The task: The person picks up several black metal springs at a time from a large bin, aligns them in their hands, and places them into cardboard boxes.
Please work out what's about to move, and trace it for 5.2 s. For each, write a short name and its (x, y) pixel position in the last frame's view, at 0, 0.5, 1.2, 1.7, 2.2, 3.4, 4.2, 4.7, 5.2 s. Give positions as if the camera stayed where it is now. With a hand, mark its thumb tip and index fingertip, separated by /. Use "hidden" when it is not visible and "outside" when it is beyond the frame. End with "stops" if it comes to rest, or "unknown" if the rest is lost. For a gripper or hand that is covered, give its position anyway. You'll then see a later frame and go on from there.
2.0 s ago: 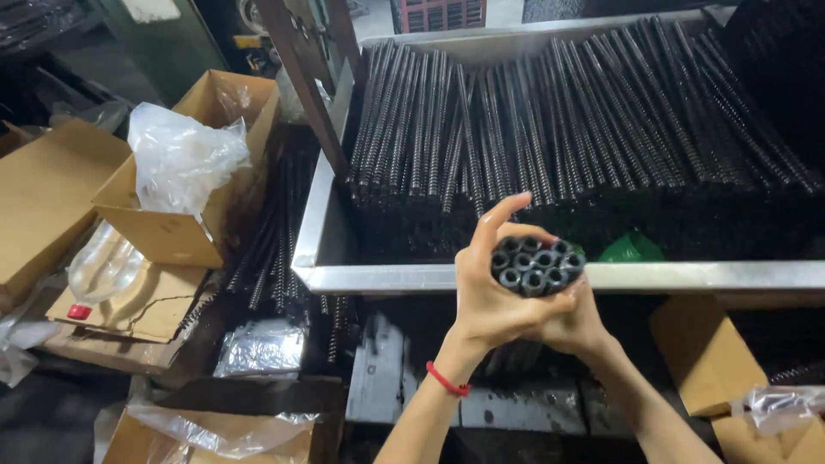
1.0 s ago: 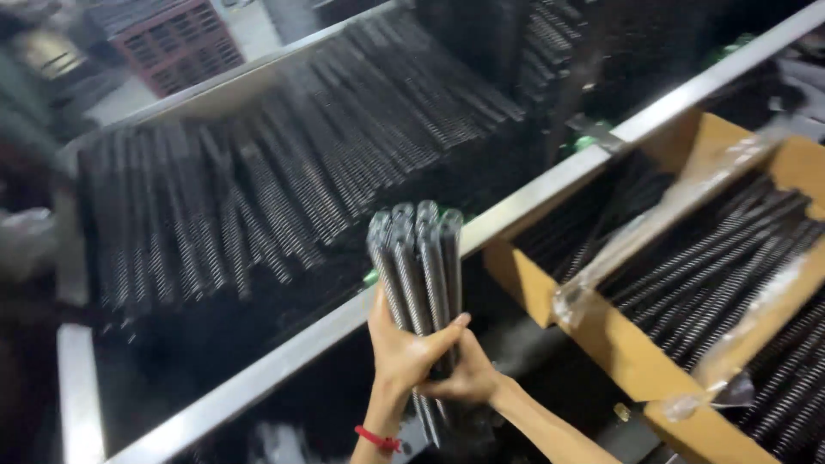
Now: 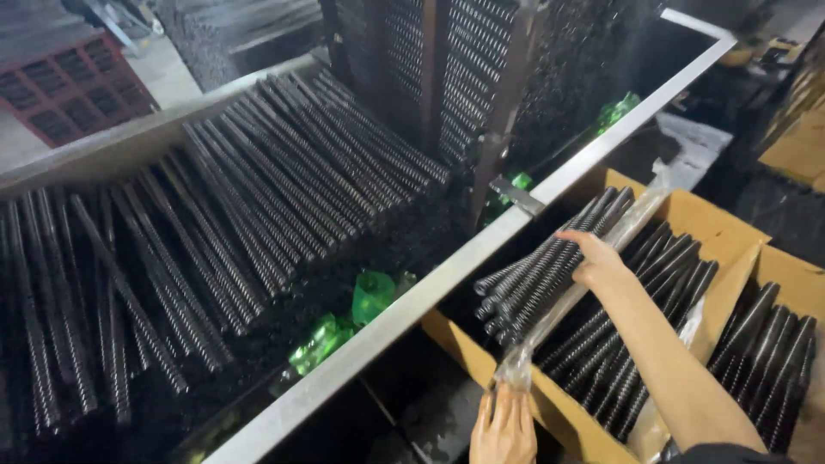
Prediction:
bundle of black metal springs: hidden hidden hidden (264, 203) (243, 206) (287, 239) (253, 273) (270, 361) (278, 378)
left hand: (524, 411)/(523, 392) (284, 442)/(288, 417) outside outside outside outside outside (217, 345)/(241, 358) (248, 320)/(268, 330)
right hand: (553, 235)/(563, 238) (518, 213)/(551, 191) (242, 259)/(296, 199) (243, 260)/(300, 200) (240, 259)/(296, 208) (294, 311)/(318, 234) (265, 308)/(275, 301) (275, 391)/(283, 393) (270, 446)/(282, 422)

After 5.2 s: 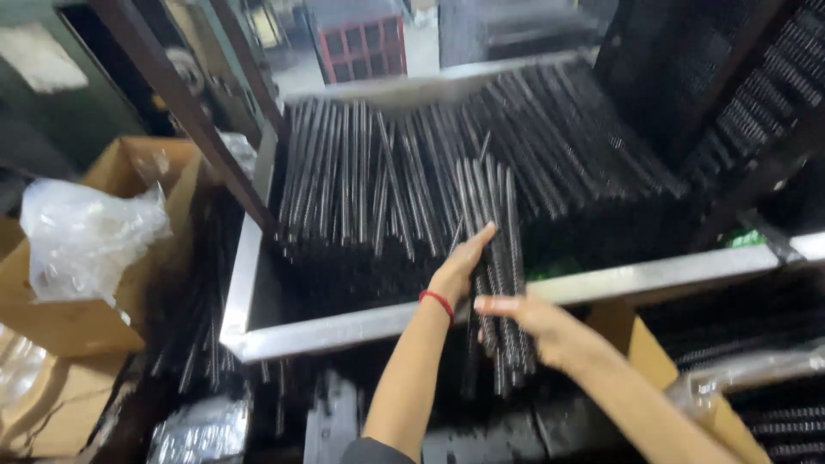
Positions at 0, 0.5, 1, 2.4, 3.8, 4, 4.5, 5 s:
bundle of black metal springs: (498, 271) (509, 269) (480, 299) (429, 338) (437, 340) (448, 337) (468, 313) (470, 318)
single black metal spring: hidden (465, 206) (465, 206) (465, 206) (544, 200) (564, 233) hidden hidden
left hand: (503, 217)/(491, 241) (543, 287)/(512, 259) (514, 325)/(479, 285) (456, 305)/(448, 304) (458, 305)/(454, 308) (474, 298)/(468, 301) (491, 320)/(453, 260) (490, 330)/(458, 251)
right hand: (476, 311)/(480, 307) (497, 406)/(547, 295) (452, 356)/(460, 298) (445, 243)/(480, 208) (545, 235)/(541, 228) (544, 239)/(543, 238) (451, 362)/(456, 308) (437, 339)/(446, 294)

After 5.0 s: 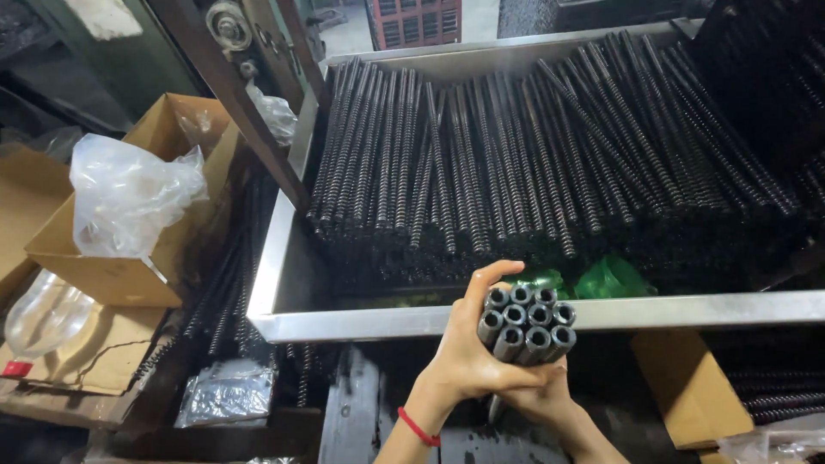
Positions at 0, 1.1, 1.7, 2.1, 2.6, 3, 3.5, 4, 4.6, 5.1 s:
bundle of black metal springs: (522, 338) outside outside outside hidden hidden hidden hidden hidden hidden
bundle of black metal springs: hidden hidden hidden hidden hidden (671, 136) (636, 142) (649, 145) (661, 186) (655, 190)
left hand: (553, 371)/(523, 268) outside (597, 307)/(577, 253) (594, 310)/(582, 259) (410, 286)/(393, 253) (407, 292)/(395, 264) (418, 300)/(405, 279) (430, 295)/(414, 275) stops
right hand: (480, 351)/(494, 302) (772, 438)/(811, 407) outside outside (748, 207)/(762, 187) (618, 177)/(706, 141) (601, 182)/(681, 144) (630, 193)/(686, 162) (638, 241)/(701, 206) (634, 241)/(698, 197)

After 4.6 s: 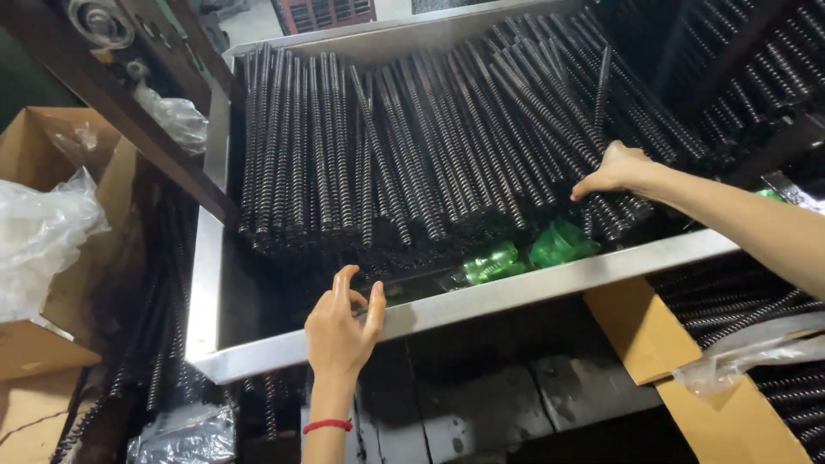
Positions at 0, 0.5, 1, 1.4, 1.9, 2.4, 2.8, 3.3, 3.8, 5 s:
bundle of black metal springs: (580, 142) (576, 146) (576, 149) (580, 143) (600, 148) (606, 219) (572, 245) (465, 268) (482, 294) (486, 331)
single black metal spring: (599, 122) (597, 121) (598, 120) (605, 115) hidden hidden hidden (529, 146) stops
left hand: (378, 288)/(358, 272) (374, 285)/(356, 268) (528, 251)/(520, 234) (619, 221)/(604, 216) (621, 173)/(608, 197) (614, 113)/(592, 136) (614, 245)/(582, 192) (531, 303)/(448, 232) (527, 324)/(485, 226) (542, 328)/(454, 287)
right hand: (568, 197)/(616, 156) (564, 197)/(612, 147) (570, 188)/(614, 142) (581, 188)/(603, 160) (619, 158)/(607, 172) (598, 249)/(600, 227) (578, 394)/(588, 273) (478, 369)/(497, 223) (443, 328)/(454, 217) (435, 435)/(427, 347)

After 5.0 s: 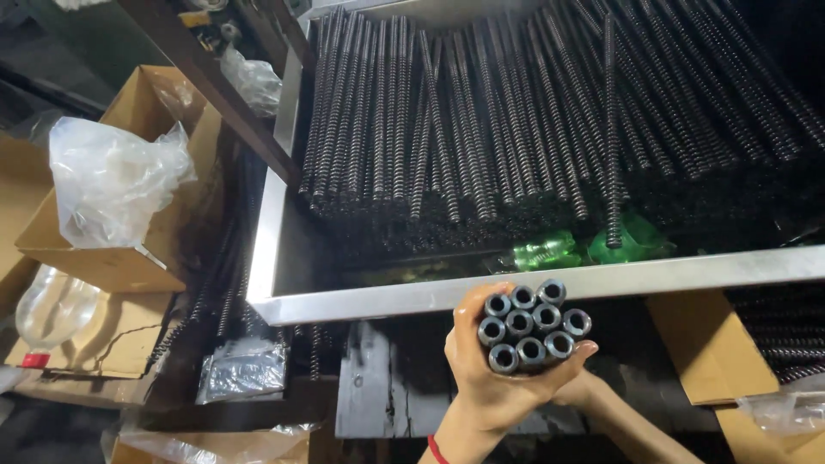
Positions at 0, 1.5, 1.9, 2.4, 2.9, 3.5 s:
bundle of black metal springs: (528, 335) outside outside stops
left hand: (588, 350)/(498, 292) outside outside/(824, 319) (773, 341)/(817, 321) (814, 387)/(824, 342) outside
right hand: (462, 425)/(466, 339) outside outside outside outside outside

